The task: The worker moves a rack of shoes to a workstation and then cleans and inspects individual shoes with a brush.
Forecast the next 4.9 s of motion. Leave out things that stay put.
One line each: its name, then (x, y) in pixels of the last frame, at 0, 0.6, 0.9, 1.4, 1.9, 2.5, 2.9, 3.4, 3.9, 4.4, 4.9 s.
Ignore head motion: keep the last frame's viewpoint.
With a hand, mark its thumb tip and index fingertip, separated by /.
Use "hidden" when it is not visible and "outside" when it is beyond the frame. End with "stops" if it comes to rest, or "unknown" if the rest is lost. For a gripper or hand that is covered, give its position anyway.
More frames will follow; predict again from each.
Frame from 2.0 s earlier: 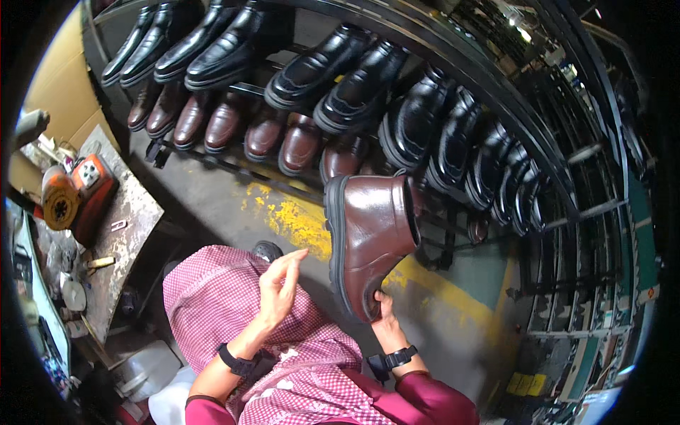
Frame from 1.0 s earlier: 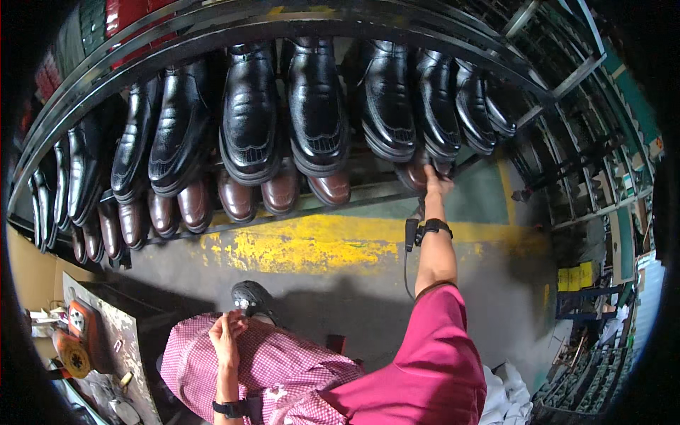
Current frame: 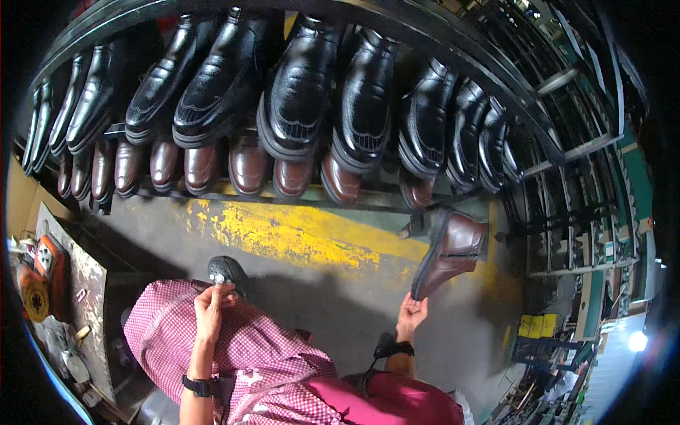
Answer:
brown leather ankle boot: (450, 250) (205, 276) (178, 280) (177, 300) (195, 288) (339, 254) (441, 235) (445, 200) stops
left hand: (218, 285)/(231, 287) (190, 297)/(180, 283) (179, 302)/(160, 294) (203, 315)/(148, 304) (159, 313)/(161, 293) (193, 282)/(203, 270) (201, 282)/(208, 274) (207, 280)/(212, 272) (222, 280)/(226, 270) (198, 284)/(204, 272) (209, 282)/(214, 273)
right hand: (427, 298)/(419, 307) (291, 286)/(293, 270) (216, 309)/(221, 301) (224, 282)/(225, 299) (272, 283)/(263, 273) (387, 288)/(392, 263) (438, 263)/(436, 259) (460, 207)/(459, 220) (498, 201)/(487, 196) (512, 178)/(501, 188) (523, 167)/(507, 166)

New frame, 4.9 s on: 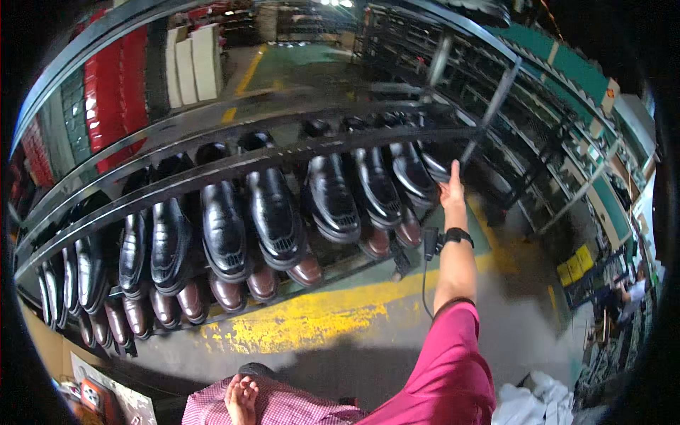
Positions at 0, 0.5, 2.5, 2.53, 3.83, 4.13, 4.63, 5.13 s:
black leather ankle boot: (438, 159) (437, 154) (218, 379) (218, 383) (219, 374) (228, 383) (342, 276) (452, 201)
left hand: (236, 385)/(238, 377) (252, 375)/(253, 368) (241, 396)/(206, 391) (245, 398)/(208, 392) (254, 396)/(202, 391) (263, 410)/(204, 393) (257, 382)/(239, 353) (227, 384)/(227, 377)
right hand: (455, 162)/(444, 170) (446, 157)/(448, 158) (251, 374)/(261, 384) (250, 363)/(260, 375) (288, 369)/(290, 370) (312, 327)/(306, 319) (400, 326)/(386, 309) (462, 229)/(477, 223)

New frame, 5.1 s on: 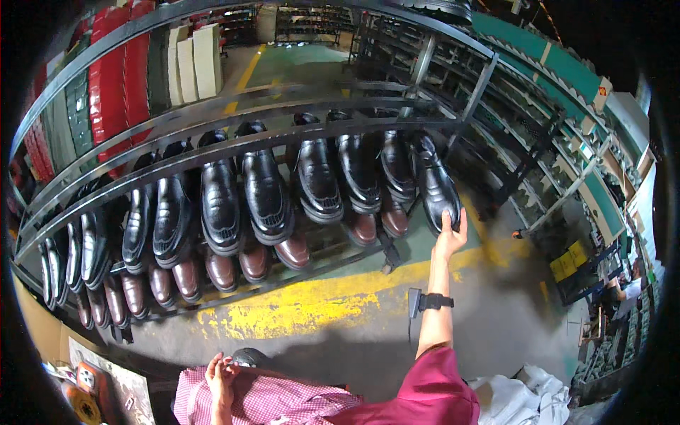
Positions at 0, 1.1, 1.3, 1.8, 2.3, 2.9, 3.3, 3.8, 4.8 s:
black leather ankle boot: (437, 186) (425, 166) stops
black leather ankle boot: (397, 167) (390, 160) (394, 162) (408, 188) (271, 304) (198, 363) (200, 358) (220, 361) (243, 375)
left hand: (221, 360)/(221, 354) (231, 357)/(232, 351) (231, 356)/(232, 351) (228, 360)/(228, 352) (281, 368)/(270, 346) (255, 378)/(249, 366) (237, 367)/(224, 355) (262, 376)/(253, 359) (216, 386)/(235, 370)
right hand: (447, 213)/(462, 208) (399, 166)/(405, 166) (401, 168)/(409, 168) (430, 222)/(430, 219) (329, 350)/(336, 318) (230, 363)/(226, 353) (243, 365)/(242, 367) (240, 354)/(247, 359) (264, 355)/(273, 363)

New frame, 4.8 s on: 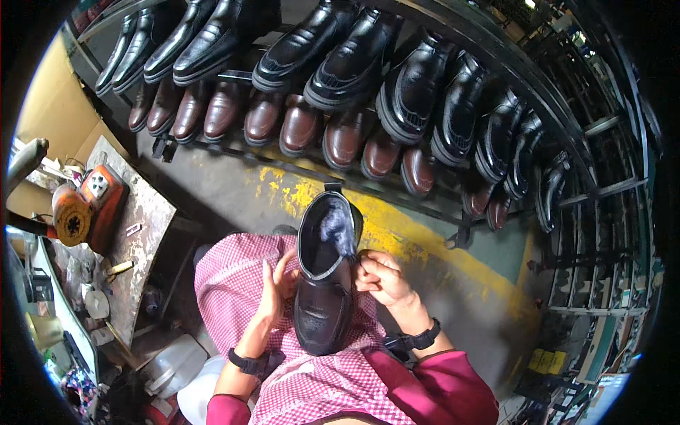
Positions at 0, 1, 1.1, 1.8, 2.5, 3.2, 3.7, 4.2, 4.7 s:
black leather ankle boot: (326, 268) (306, 256) (297, 246) (264, 264) (262, 256) (257, 253) (256, 275) (269, 266) (293, 214)
left hand: (268, 261)/(294, 252) (284, 277)/(256, 243) (300, 301)/(259, 252) (259, 268)/(251, 271) (286, 309)/(213, 267) (265, 283)/(261, 271) (117, 218)/(129, 218) (282, 318)/(250, 287) (291, 287)/(258, 245)
right hand: (364, 258)/(368, 272) (344, 258)/(337, 270) (337, 260)/(328, 271) (282, 277)/(282, 286) (288, 282)/(287, 293) (283, 289)/(281, 292) (280, 293)/(284, 302) (294, 275)/(294, 289) (303, 308)/(341, 245)

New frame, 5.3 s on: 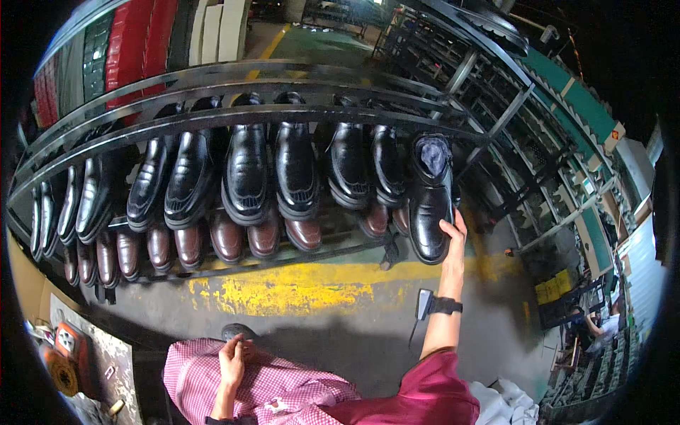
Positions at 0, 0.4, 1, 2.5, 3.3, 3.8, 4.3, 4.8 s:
black leather ankle boot: (430, 199) (426, 199) (418, 166) (412, 166) (412, 166) (412, 166) (412, 166) hidden
black wingtip ankle boot: (389, 165) (389, 165) (389, 165) (387, 226) (197, 331) (209, 339) (228, 351) (172, 418)
left hand: (240, 342)/(243, 334) (236, 339)/(240, 333) (242, 336)/(244, 332) (239, 345)/(243, 336) (216, 353)/(211, 344) (222, 353)/(202, 348) (217, 352)/(224, 341) (153, 424)/(156, 402)
right hand: (443, 222)/(445, 202) (442, 224)/(440, 205) (429, 171)/(436, 164) (396, 282)/(381, 278) (233, 355)/(235, 350) (234, 292)/(232, 303) (236, 347)/(225, 315) (138, 330)/(126, 312)

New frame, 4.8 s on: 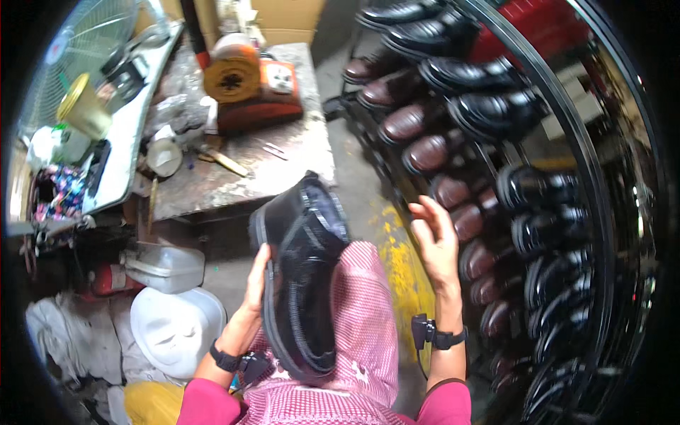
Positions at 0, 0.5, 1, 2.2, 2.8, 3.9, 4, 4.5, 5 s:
black wingtip ankle boot: (301, 276) (221, 288) (223, 286) (211, 285) (208, 289) (213, 289) (223, 287) (220, 290) (203, 292)
wooden-handled brush: (223, 160) (220, 152) (172, 144) (210, 248) (204, 255) (215, 157) (215, 157) (215, 157) (198, 199)
left hand: (267, 245)/(302, 243) (192, 273)/(219, 266) (193, 269)/(218, 270) (184, 273)/(206, 270) (178, 273)/(203, 269) (187, 266)/(212, 257) (196, 264)/(222, 257) (192, 273)/(218, 267) (174, 281)/(201, 272)
right hand: (415, 224)/(424, 200) (236, 167)/(242, 151) (179, 156)/(181, 152) (251, 258)/(245, 249) (247, 255)/(240, 246) (219, 252)/(207, 238) (224, 282)/(209, 270) (249, 194)/(254, 165) (242, 201)/(240, 194)

